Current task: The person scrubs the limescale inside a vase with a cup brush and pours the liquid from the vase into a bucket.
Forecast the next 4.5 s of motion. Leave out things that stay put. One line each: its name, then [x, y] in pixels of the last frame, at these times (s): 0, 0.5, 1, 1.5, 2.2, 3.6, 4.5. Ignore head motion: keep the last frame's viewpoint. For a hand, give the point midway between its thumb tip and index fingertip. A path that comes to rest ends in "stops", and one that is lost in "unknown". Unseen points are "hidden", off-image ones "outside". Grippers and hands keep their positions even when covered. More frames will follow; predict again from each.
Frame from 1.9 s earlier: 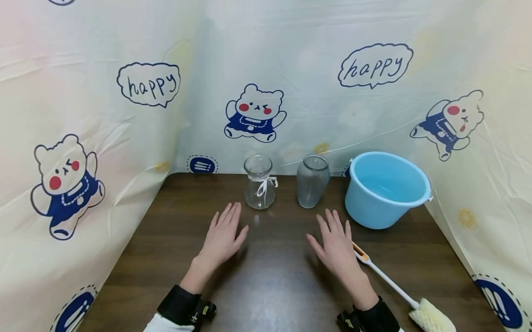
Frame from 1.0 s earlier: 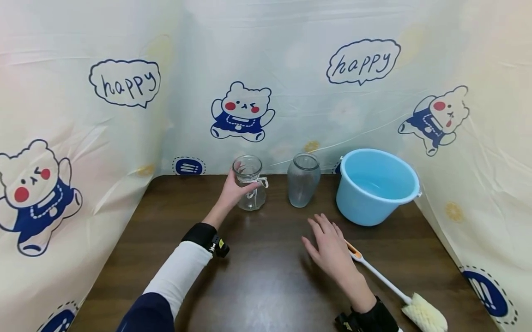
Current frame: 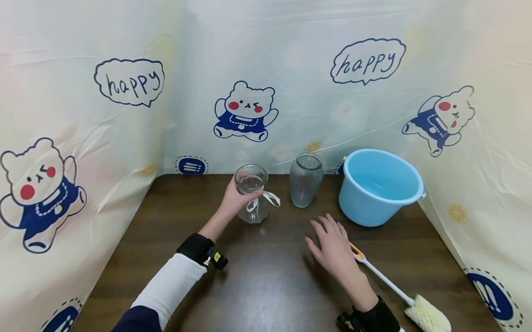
clear glass vase with white ribbon: [253, 196] [261, 220] [268, 234] stops
left hand: [248, 182] [258, 207] [266, 223] [267, 224] [267, 224] [221, 204] [223, 212]
right hand: [301, 232] [301, 235] [302, 238] [302, 238] [302, 238] [307, 236] [324, 233]

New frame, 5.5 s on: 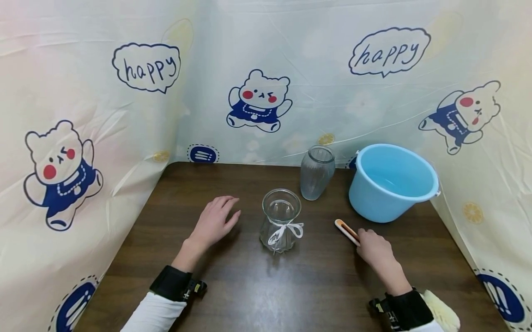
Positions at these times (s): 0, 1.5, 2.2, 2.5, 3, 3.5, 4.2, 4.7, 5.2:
white cup brush with orange handle: [397, 277] [339, 158] [302, 174] [293, 188] [290, 200] stops
left hand: [231, 207] [233, 215] [232, 215] [232, 215] [233, 216] [234, 215] [243, 209] [257, 209] [268, 205]
right hand: [353, 246] [345, 137] [299, 156] [285, 174] [281, 187] [297, 181] [312, 173] [308, 163] [292, 161]

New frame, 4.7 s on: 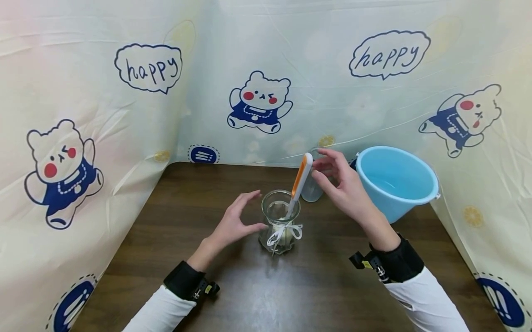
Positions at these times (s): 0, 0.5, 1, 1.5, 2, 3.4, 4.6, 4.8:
left hand: [256, 209] [267, 206] [278, 209] [280, 211] [282, 214] stops
right hand: [307, 164] [291, 162] [282, 164] [273, 178] [277, 183] [274, 158] [267, 160] [287, 159]

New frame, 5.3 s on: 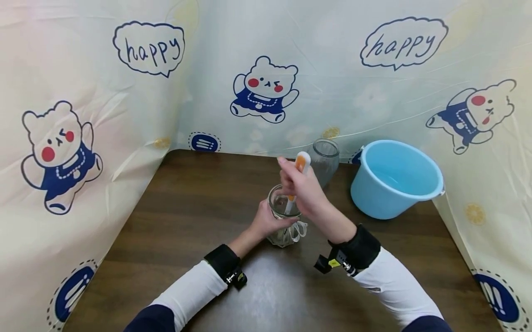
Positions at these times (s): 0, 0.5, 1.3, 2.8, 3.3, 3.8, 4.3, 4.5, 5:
white cup brush with orange handle: [291, 199] [294, 197] [291, 202] [307, 192] [308, 192] [305, 193] [301, 198] [314, 185] [305, 193]
right hand: [282, 168] [285, 168] [278, 180] [313, 169] [320, 166] [317, 164] [311, 167] [327, 155] [310, 158]

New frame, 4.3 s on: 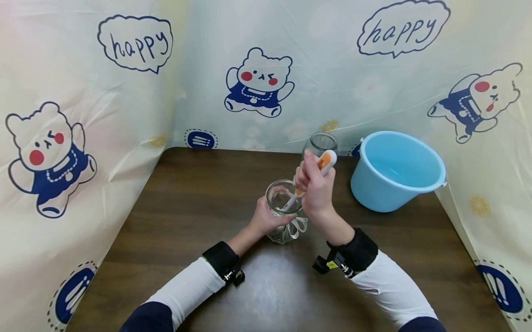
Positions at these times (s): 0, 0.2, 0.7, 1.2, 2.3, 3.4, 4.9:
white cup brush with orange handle: [296, 196] [308, 183] [299, 190] [296, 193] [297, 183] [298, 189] [296, 188]
right hand: [305, 164] [321, 151] [304, 154] [292, 161] [283, 153] [283, 168] [290, 160]

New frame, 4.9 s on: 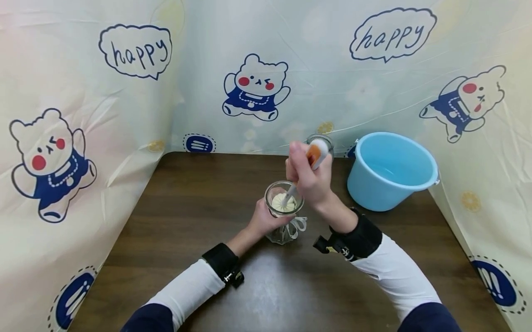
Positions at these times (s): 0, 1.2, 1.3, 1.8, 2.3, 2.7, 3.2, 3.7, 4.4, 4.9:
white cup brush with orange handle: [294, 186] [299, 184] [293, 190] [296, 187] [301, 176] [291, 192] [288, 196] [291, 192] stops
right hand: [288, 159] [302, 153] [294, 158] [297, 153] [303, 140] [283, 160] [269, 168] [278, 168] [280, 177] [285, 181]

